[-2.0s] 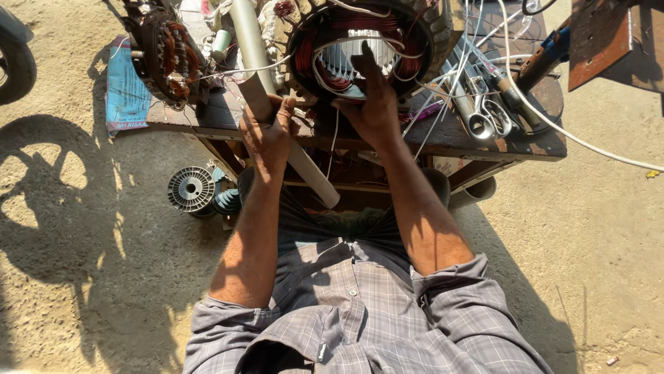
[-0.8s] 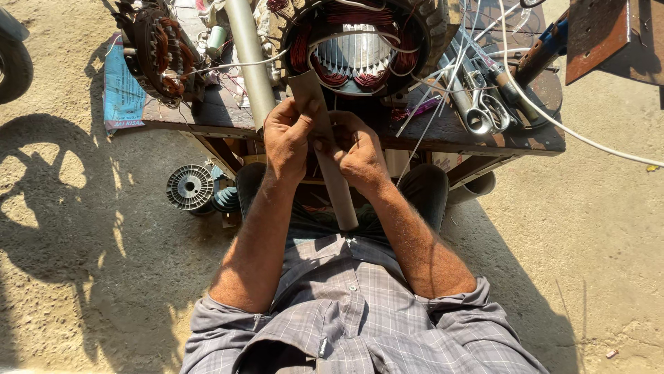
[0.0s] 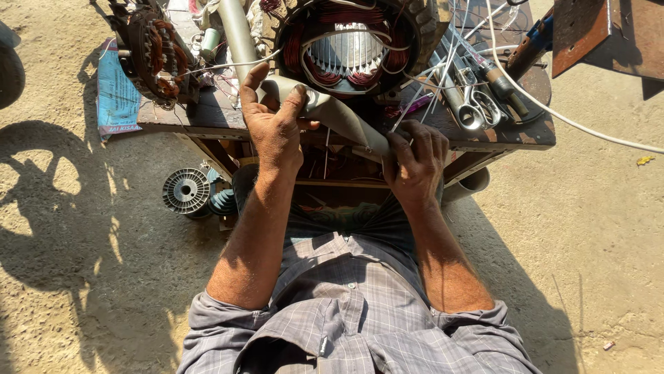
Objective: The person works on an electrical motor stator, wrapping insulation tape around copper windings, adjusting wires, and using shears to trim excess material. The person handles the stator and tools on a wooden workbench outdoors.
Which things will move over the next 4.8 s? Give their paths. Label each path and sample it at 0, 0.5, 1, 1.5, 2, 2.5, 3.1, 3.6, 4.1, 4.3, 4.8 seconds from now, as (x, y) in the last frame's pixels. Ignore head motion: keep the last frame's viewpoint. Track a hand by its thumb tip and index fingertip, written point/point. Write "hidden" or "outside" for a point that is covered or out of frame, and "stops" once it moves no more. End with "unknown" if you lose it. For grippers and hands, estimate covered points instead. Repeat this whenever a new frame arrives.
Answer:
grey-beige insulation paper strip: (332, 112) (460, 105) (556, 95) (518, 106) (485, 91) (482, 84) (484, 86) (574, 46) (587, 63) (585, 93) (565, 71)
left hand: (300, 87)/(264, 61) (347, 100)/(344, 90) (393, 78)/(397, 68) (383, 77)/(388, 76) (377, 85)/(376, 70) (386, 71)/(390, 62) (387, 58)/(387, 67) (406, 67)/(412, 82) (383, 71)/(385, 83) (378, 75)/(374, 88) (384, 58)/(396, 42)
right hand: (387, 147)/(392, 135) (421, 128)/(423, 127) (439, 92)/(447, 91) (418, 66)/(423, 62) (415, 67)/(416, 65) (421, 57)/(424, 58) (436, 53)/(441, 52) (471, 57)/(501, 55) (470, 73)/(469, 79) (463, 76)/(468, 74) (440, 78)/(468, 67)

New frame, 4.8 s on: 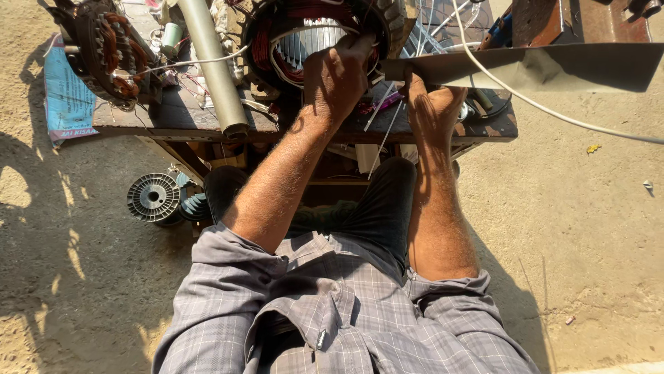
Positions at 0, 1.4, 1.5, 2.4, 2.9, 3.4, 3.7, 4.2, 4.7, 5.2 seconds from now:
grey-beige insulation paper strip: (524, 68) (385, 33) (380, 36) (381, 47) (401, 28) (395, 44) (353, 131) (309, 55) (319, 36) (295, 31)
left hand: (354, 55)/(366, 39) (361, 69)/(369, 70) (359, 73)/(373, 84) (349, 95)/(344, 92) (386, 64)/(391, 16) (379, 66)/(394, 17) (372, 85)/(374, 83) (369, 81)/(345, 34) (345, 56)/(303, 43) (344, 55)/(334, 48)
right hand: (410, 75)/(436, 64) (371, 37)/(385, 28) (375, 45)/(386, 38) (351, 93)/(352, 87) (360, 68)/(363, 67) (349, 74)/(368, 58) (357, 75)/(360, 77) (353, 81)/(362, 81) (359, 83)/(361, 82) (353, 88)/(357, 86)

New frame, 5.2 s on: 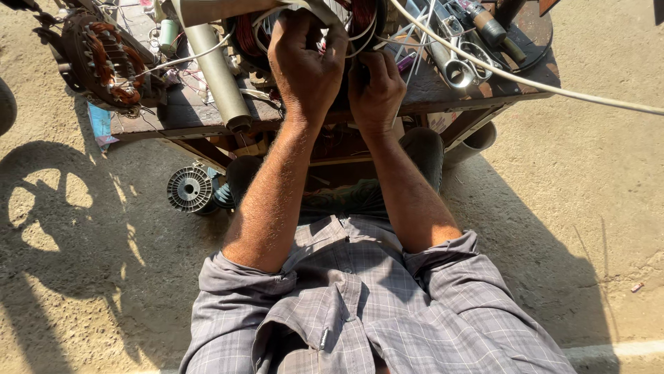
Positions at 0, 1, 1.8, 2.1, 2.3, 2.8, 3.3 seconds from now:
grey-beige insulation paper strip: (285, 6) (334, 17) (333, 24) (337, 25) (336, 29) (329, 27) (329, 21)
left hand: (339, 24)/(328, 18) (357, 29)/(329, 14) (341, 30)/(313, 10) (340, 28)/outside (339, 32)/(321, 1) (354, 18)/(338, 15) (350, 16)/(343, 13)
right hand: (358, 59)/(362, 56) (356, 61)/(360, 55) (343, 63)/(350, 50) (337, 62)/(342, 55) (341, 61)/(347, 51) (342, 45)/(346, 49) (341, 50)/(347, 46)

